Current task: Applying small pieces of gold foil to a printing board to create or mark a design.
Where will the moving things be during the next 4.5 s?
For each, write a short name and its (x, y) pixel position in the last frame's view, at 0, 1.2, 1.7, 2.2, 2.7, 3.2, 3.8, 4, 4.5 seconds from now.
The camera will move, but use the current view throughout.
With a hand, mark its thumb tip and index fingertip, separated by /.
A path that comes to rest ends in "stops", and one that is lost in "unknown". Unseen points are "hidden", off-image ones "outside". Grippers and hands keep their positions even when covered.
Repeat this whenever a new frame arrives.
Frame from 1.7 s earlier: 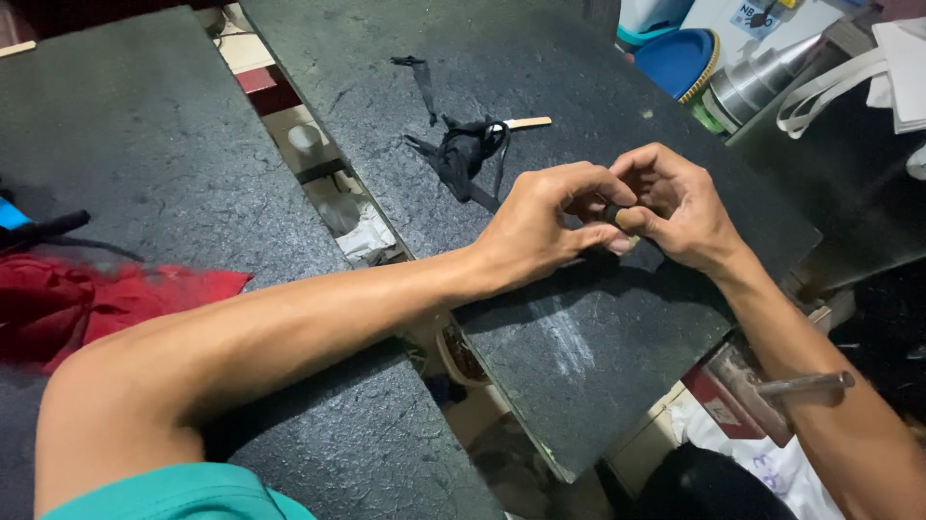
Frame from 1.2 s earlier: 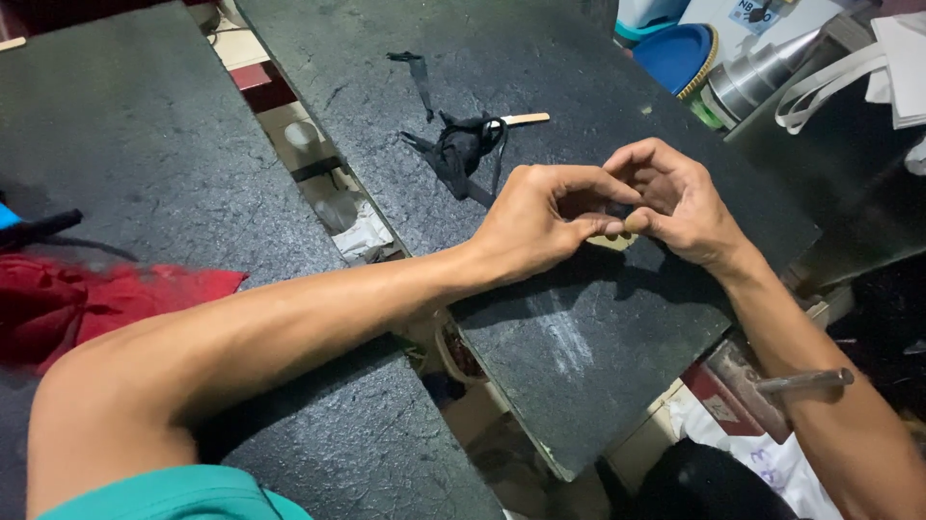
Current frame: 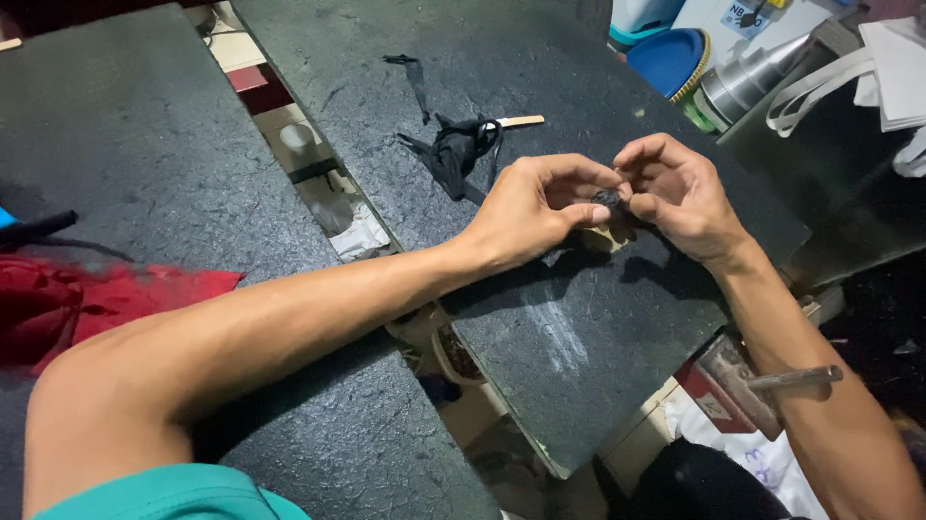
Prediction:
left hand: (616, 214)/(629, 176) (614, 206)/(626, 165) (600, 180)/(618, 189) (613, 168)/(584, 213) (598, 192)/(616, 172) (601, 221)/(608, 196) (613, 210)/(610, 208) (614, 216)/(619, 202) (616, 214)/(613, 210)
right hand: (626, 200)/(622, 154) (613, 189)/(612, 167) (692, 113)/(677, 132) (673, 136)/(672, 135) (636, 160)/(640, 161) (646, 149)/(647, 159) (647, 146)/(649, 156) (644, 143)/(645, 154) (666, 117)/(644, 140)

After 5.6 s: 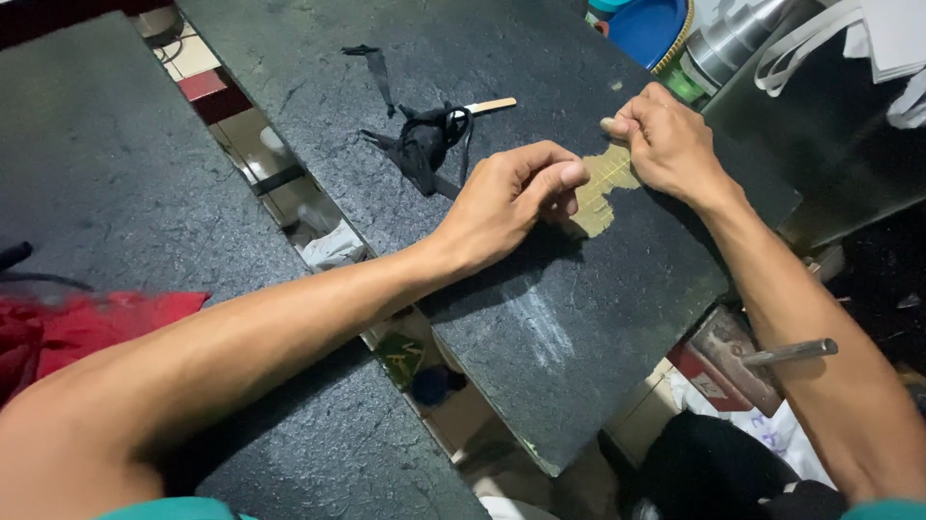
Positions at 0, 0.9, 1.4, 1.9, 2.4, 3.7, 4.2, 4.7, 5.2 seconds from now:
small black wad of peeled coating: hidden hidden (576, 180) (617, 194) (606, 173) (602, 111) (585, 96) (584, 95) (594, 106)
left hand: (580, 164)/(583, 192) (578, 159)/(589, 172) (579, 194)/(597, 166) (625, 222)/(623, 176) (609, 190)/(615, 165) (617, 116)/(617, 113) (599, 95)/(607, 97) (600, 94)/(606, 101) (594, 115)/(617, 112)
right hand: (625, 120)/(623, 136) (605, 138)/(612, 132) (609, 127)/(620, 137) (660, 81)/(643, 106) (676, 72)/(664, 96) (635, 121)/(634, 118) (628, 137)/(626, 128) (625, 144)/(623, 134) (632, 132)/(626, 132)

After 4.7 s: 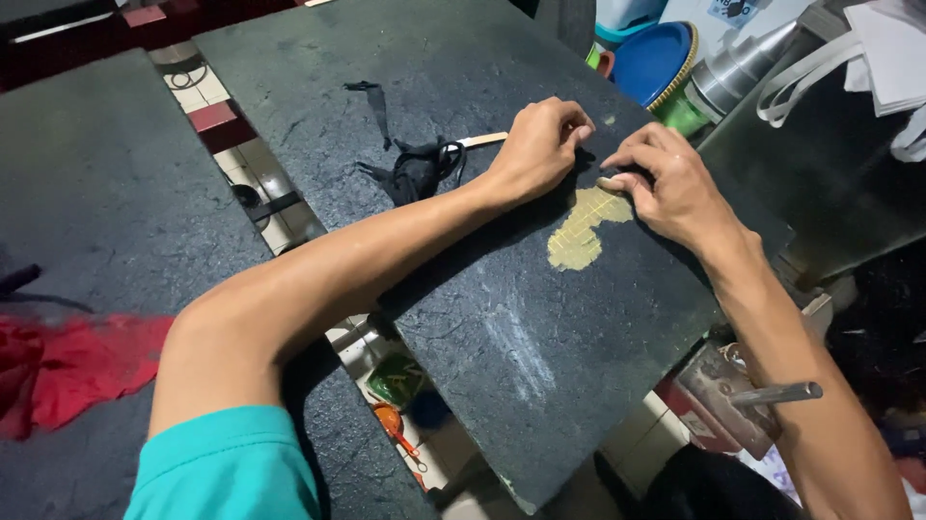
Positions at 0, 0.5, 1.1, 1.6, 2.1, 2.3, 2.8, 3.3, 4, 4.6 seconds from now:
small black wad of peeled coating: (569, 130) (579, 141) hidden hidden hidden hidden (578, 147) (564, 125) (566, 112) (569, 101)
left hand: (584, 130)/(590, 136) (578, 150)/(601, 147) (590, 162)/(601, 166) (590, 162)/(603, 163) (588, 162)/(605, 163) (594, 165)/(609, 167) (595, 160)/(603, 155) (568, 133)/(587, 123) (621, 139)/(625, 132) (565, 103)/(591, 77)
right hand: (609, 178)/(607, 168) (616, 167)/(610, 166) (607, 164)/(614, 163) (606, 162)/(615, 160) (609, 157)/(617, 157) (667, 109)/(656, 108) (645, 135)/(645, 126) (622, 160)/(624, 150) (605, 175)/(636, 148) (604, 180)/(602, 165)

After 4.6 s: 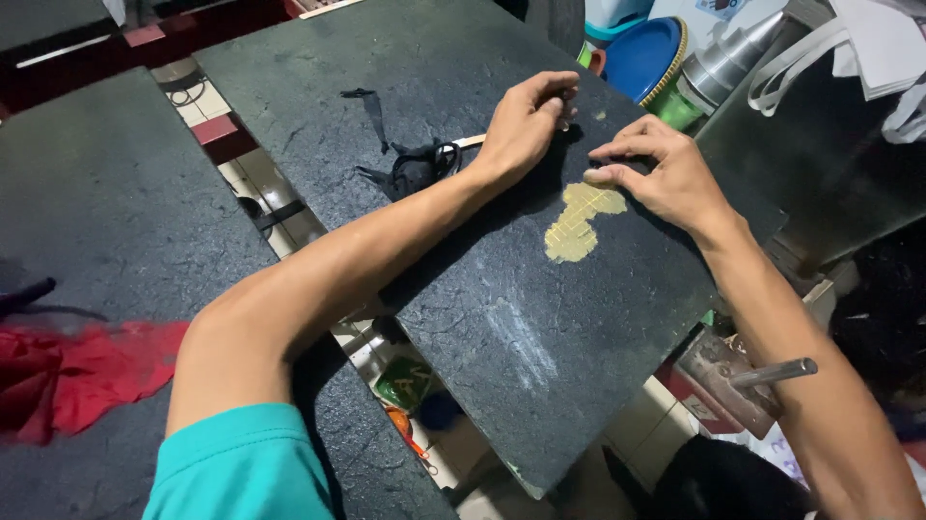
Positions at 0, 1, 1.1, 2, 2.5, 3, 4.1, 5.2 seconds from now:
left hand: (555, 100)/(579, 74) (570, 104)/(584, 84) (570, 106)/(585, 84) (565, 110)/(582, 84) (560, 114)/(581, 85) (559, 120)/(581, 88) stops
right hand: (596, 173)/(594, 158) (592, 151)/(598, 164) (585, 151)/(601, 163) (592, 154)/(596, 167) (584, 151)/(596, 164) (585, 155)/(593, 162) (597, 153)/(597, 163) (588, 162)/(589, 171)

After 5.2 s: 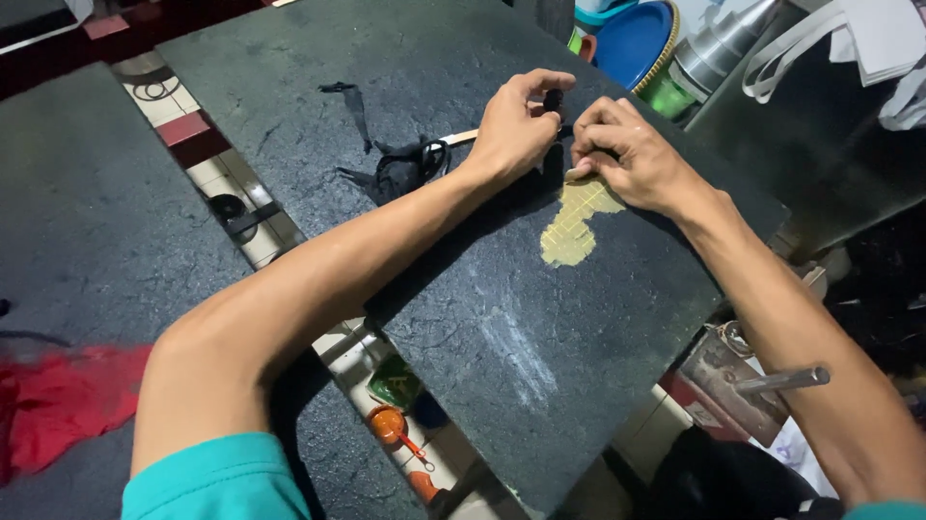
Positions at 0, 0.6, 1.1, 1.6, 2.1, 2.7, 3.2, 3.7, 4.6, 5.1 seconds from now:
small black wad of peeled coating: (553, 101) (552, 101) (551, 100) (552, 103) (550, 102) (607, 146) (619, 146) (616, 143) (604, 146) (592, 129)
left hand: (548, 118)/(576, 81) (547, 120)/(575, 81) (543, 120)/(573, 81) (547, 121)/(575, 81) (547, 120)/(572, 79) (615, 158)/(630, 121) (622, 160)/(631, 138) (611, 148)/(621, 131) (601, 134)/(622, 119) (604, 125)/(599, 109)
right hand: (583, 159)/(585, 169) (591, 149)/(590, 169) (591, 132)/(570, 136) (569, 166)/(578, 178) (620, 108)/(633, 128) (654, 123)/(624, 96) (631, 141)/(621, 96) (627, 145)/(620, 96) (609, 142)/(616, 101) (616, 120)/(625, 93)

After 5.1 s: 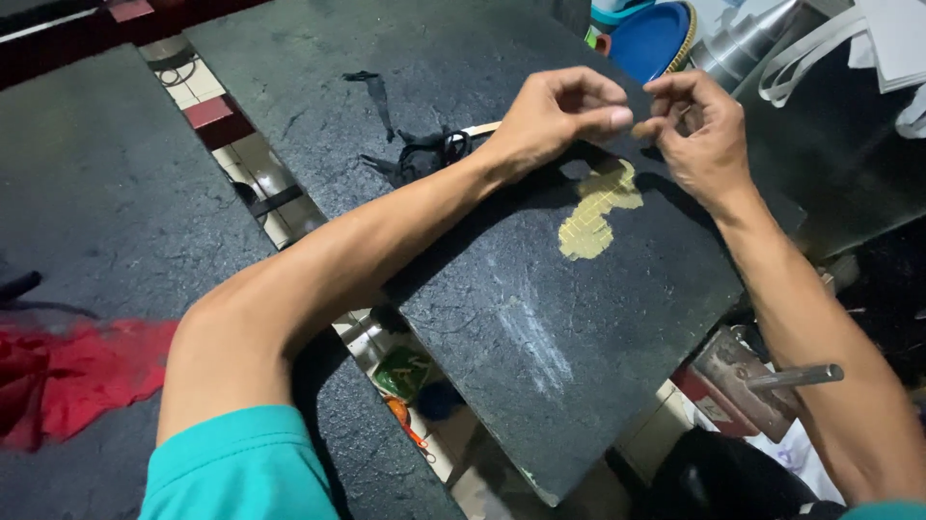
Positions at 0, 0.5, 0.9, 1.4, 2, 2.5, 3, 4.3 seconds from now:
small black wad of peeled coating: (615, 123) (577, 87) (594, 101) (588, 113) (600, 128) (640, 137) (636, 132) (629, 128)
left hand: (627, 119)/(623, 103) (571, 66)/(591, 77) (598, 89)/(607, 87) (582, 109)/(602, 97) (607, 118)/(624, 97) (645, 162)/(657, 124) (640, 146)/(652, 116) (632, 133)/(644, 116)
right hand: (638, 116)/(648, 89) (611, 163)/(603, 140) (597, 152)/(608, 156) (608, 137)/(616, 152) (644, 103)/(647, 118) (662, 134)/(639, 87) (649, 133)/(642, 83) (638, 125)/(646, 80)

